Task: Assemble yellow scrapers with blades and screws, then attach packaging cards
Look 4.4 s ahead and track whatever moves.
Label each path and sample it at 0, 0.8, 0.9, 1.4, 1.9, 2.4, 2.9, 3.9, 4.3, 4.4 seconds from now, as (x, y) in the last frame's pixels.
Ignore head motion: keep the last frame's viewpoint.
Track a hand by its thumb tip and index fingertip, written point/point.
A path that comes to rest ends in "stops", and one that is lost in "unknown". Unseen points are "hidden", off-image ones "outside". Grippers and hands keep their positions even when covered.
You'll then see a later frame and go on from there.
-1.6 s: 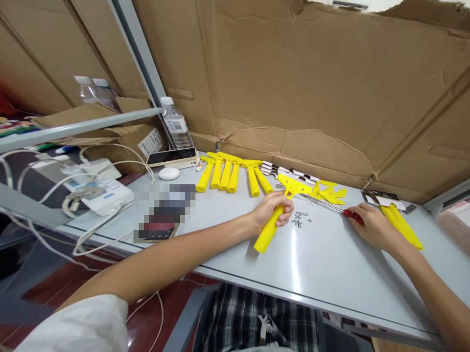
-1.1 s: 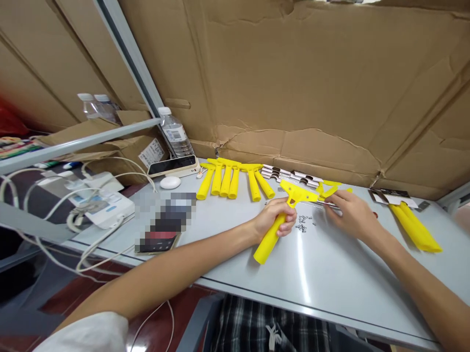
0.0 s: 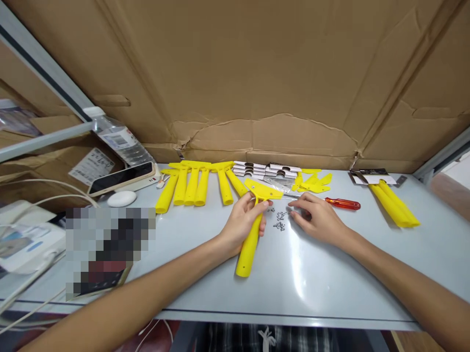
yellow scraper: (255, 225) (257, 232) (256, 232) (257, 236) stops
left hand: (273, 201)/(266, 200) (282, 211)/(272, 211) (281, 211)/(273, 211) (284, 217)/(277, 214) (285, 218)/(279, 214) (286, 222)/(279, 220) (286, 221)/(279, 219) (286, 221)/(279, 219) (287, 222)/(280, 217) (287, 223)/(281, 216)

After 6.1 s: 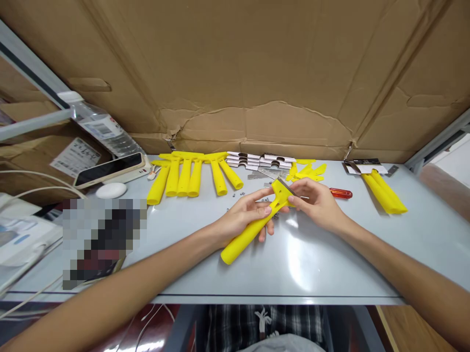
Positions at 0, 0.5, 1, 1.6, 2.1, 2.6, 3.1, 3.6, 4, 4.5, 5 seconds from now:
yellow scraper: (261, 220) (264, 219) (255, 217) (259, 224) (261, 239) (261, 239) (261, 239) (261, 240) (262, 239) (261, 238) (260, 226)
small metal screw: hidden hidden (287, 207) (299, 188) (286, 199) (284, 201) (283, 202) (283, 202) (284, 203) (284, 203) (274, 193)
left hand: (276, 208)/(280, 190) (279, 211)/(280, 197) (272, 199)/(267, 192) (279, 208)/(272, 199) (287, 221)/(280, 208) (288, 221)/(281, 208) (288, 222)/(281, 209) (290, 223)/(282, 210) (289, 223)/(281, 211) (290, 223)/(283, 211) (278, 209)/(276, 198)
right hand: (287, 198)/(288, 190) (289, 193)/(287, 189) (296, 207)/(288, 206) (302, 191)/(299, 191) (291, 201)/(288, 201) (288, 204)/(285, 204) (288, 205)/(285, 206) (289, 205)/(285, 207) (289, 204)/(287, 206) (287, 203)/(287, 205) (313, 177)/(314, 183)

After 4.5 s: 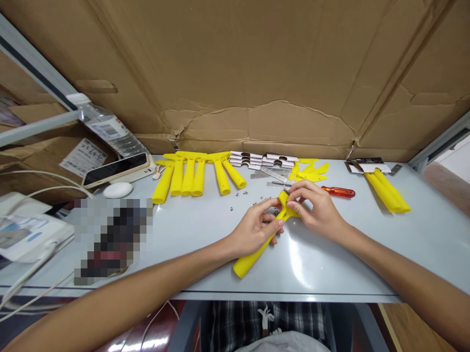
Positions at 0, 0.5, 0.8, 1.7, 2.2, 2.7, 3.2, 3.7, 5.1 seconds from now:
yellow scraper: (264, 236) (264, 225) (260, 220) (259, 220) (256, 218) (256, 218) stops
red-handled screwdriver: (325, 190) (325, 190) (324, 189) (325, 188) (339, 159) (332, 170) (330, 171) (330, 171) (332, 174)
small metal screw: (286, 201) (277, 192) (268, 187) (265, 186) (258, 185) (260, 184) (260, 184) (262, 185) hidden
left hand: (293, 222)/(286, 210) (281, 207)/(279, 197) (276, 203)/(272, 193) (274, 201)/(271, 191) (268, 197)/(263, 190) stops
right hand: (290, 201)/(290, 204) (316, 176)/(316, 182) (321, 178)/(324, 181) (330, 192)/(327, 190) (344, 162)/(355, 150) (335, 170)/(345, 154) (333, 172)/(342, 156) (335, 171)/(344, 156) (338, 175)/(345, 161)

